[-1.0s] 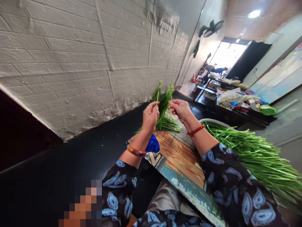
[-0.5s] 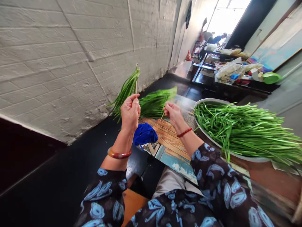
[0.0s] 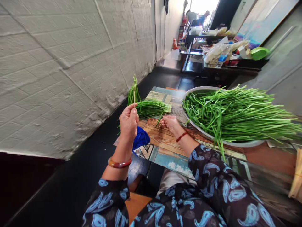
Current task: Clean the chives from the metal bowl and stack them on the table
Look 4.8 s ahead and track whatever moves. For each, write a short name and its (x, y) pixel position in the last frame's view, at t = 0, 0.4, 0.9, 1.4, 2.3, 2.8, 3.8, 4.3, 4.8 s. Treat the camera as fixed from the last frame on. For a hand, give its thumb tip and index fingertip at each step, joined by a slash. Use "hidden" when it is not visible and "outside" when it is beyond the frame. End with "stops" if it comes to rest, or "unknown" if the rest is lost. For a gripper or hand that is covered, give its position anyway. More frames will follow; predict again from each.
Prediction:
skewered bunch of chives: (134, 95) (140, 112) (145, 110) (144, 111) (142, 112) (144, 111) (145, 103) stops
skewered bunch of chives: (152, 108) (149, 106) (149, 106) (149, 106) (149, 106) (149, 106) (151, 102) (151, 100) (154, 99)
left hand: (137, 108)/(137, 105) (157, 113)/(158, 110) (160, 121)/(162, 120) (160, 122)/(162, 120) (156, 123)/(159, 123) (160, 126)/(161, 127) (161, 122)/(161, 124) (154, 105)/(154, 107) (165, 122)/(161, 121)
right hand: (160, 115)/(160, 116) (171, 125)/(171, 123) (172, 129)/(173, 127) (160, 116)/(159, 118) (158, 113)/(158, 113) (161, 117)/(162, 118) unknown

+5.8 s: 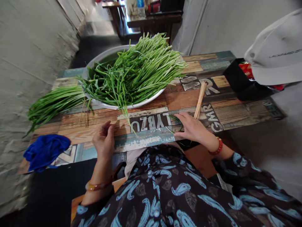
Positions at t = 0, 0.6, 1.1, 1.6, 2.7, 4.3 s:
short chive leaf: (173, 126) (156, 92) hidden hidden hidden hidden
left hand: (112, 126)/(110, 122) (108, 129)/(109, 124) (108, 131)/(111, 126) (105, 131)/(108, 126) (104, 100)/(111, 96) (162, 111)/(161, 115)
right hand: (174, 130)/(174, 116) (158, 77)/(159, 79) (96, 33)/(95, 38) (114, 10)/(118, 21) (168, 67)/(158, 69) unknown

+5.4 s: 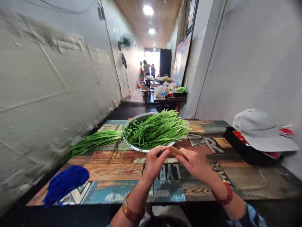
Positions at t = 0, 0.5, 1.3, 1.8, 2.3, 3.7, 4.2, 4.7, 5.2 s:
bundle of bamboo skewers: (177, 153) (181, 161) (203, 156) (216, 157) stops
single bamboo skewer: hidden (169, 160) (135, 151) (166, 149) (175, 146) (176, 140) stops
left hand: (169, 148)/(170, 148) (172, 160)/(170, 165) (125, 147)/(126, 151) (158, 144)/(158, 151) (173, 143)/(172, 144) (174, 138)/(175, 140) stops
right hand: (177, 154)/(179, 158) (180, 164)/(185, 172) (197, 155)/(194, 154) (197, 141)/(194, 140) (176, 149)/(173, 149) (178, 144)/(173, 142) stops

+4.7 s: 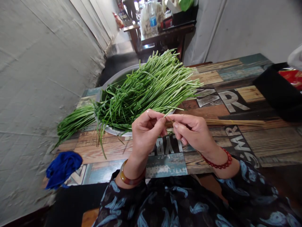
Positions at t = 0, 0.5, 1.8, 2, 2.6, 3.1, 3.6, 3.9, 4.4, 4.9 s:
single bamboo skewer: (171, 122) (170, 122) (172, 122) (172, 122) (168, 128) (171, 126) (173, 126) (174, 124) (176, 119) (174, 116)
single chive stalk: (166, 116) (166, 116) (170, 118) (170, 118) (168, 126) (169, 126) (163, 131) (164, 130) (168, 123) (172, 117)
left hand: (166, 118)/(164, 120) (165, 118)/(164, 120) (169, 122)/(171, 124) (170, 122)/(171, 122) (168, 123)/(166, 127) (168, 123)/(167, 124) (172, 106)/(175, 106) (173, 105)/(171, 109) (174, 111)/(171, 114) (172, 112)/(170, 116)
right hand: (172, 125)/(163, 119) (173, 125)/(162, 119) (171, 124)/(170, 126) (171, 123)/(170, 126) (168, 130)/(167, 134) (169, 129)/(167, 132) (174, 128)/(170, 130) (175, 126)/(173, 129) (177, 121)/(172, 123) (174, 120)/(169, 119)

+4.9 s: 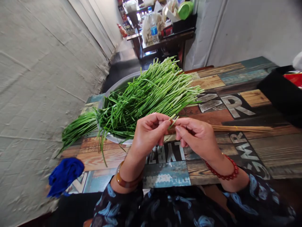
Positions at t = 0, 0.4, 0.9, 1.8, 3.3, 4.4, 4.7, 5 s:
single bamboo skewer: (175, 124) (174, 125) (174, 125) (174, 124) (182, 129) (182, 130) (189, 132) (186, 131)
single chive stalk: (172, 125) (172, 125) (170, 128) (170, 128) (179, 130) (173, 140) (178, 136) (181, 132)
single chive stalk: (172, 118) (171, 118) (170, 118) (171, 120) (176, 128) (158, 132) (169, 134) (178, 127)
left hand: (172, 121)/(170, 124) (170, 121)/(170, 122) (169, 121)/(169, 122) (170, 121)/(170, 125) (179, 136)/(180, 139) (163, 138)/(164, 132) (171, 143)/(171, 134) (185, 134)/(177, 131)
right hand: (175, 128)/(170, 127) (175, 128)/(167, 126) (175, 129)/(165, 123) (175, 127)/(167, 124) (181, 127)/(176, 129) (183, 127)/(177, 126) (184, 125)/(176, 125) (185, 127)/(176, 123)

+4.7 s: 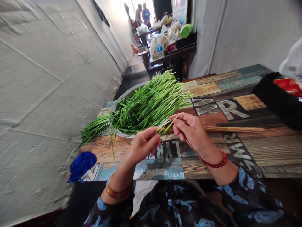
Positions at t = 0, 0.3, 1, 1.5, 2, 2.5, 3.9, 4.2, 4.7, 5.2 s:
single bamboo skewer: (177, 125) (174, 125) (174, 123) (173, 122) (173, 121) (173, 121) (169, 121) (171, 121) (171, 122) (182, 115)
single chive stalk: (168, 128) (171, 126) (169, 127) (169, 126) (169, 125) (170, 125) (167, 120) (170, 119) (170, 119) (171, 126)
single chive stalk: (163, 128) (168, 121) (167, 117) (169, 115) (169, 115) (169, 118) (166, 117) (168, 118) (168, 117) (166, 124)
left hand: (163, 134)/(166, 130) (172, 125)/(168, 125) (170, 117)/(169, 119) (169, 115)/(169, 117) (169, 115)/(169, 117) (167, 118)/(169, 119) (167, 118)/(168, 117) (172, 119)/(169, 126) (173, 119)/(170, 123) (162, 144)/(163, 134)
right hand: (172, 119)/(168, 121) (172, 121)/(168, 119) (172, 119)/(169, 121) (172, 119)/(168, 119) (172, 119)/(168, 119) (173, 119)/(167, 119) (167, 122)/(170, 125) (169, 122)/(172, 129) (169, 124)/(171, 122) (180, 114)/(177, 114)

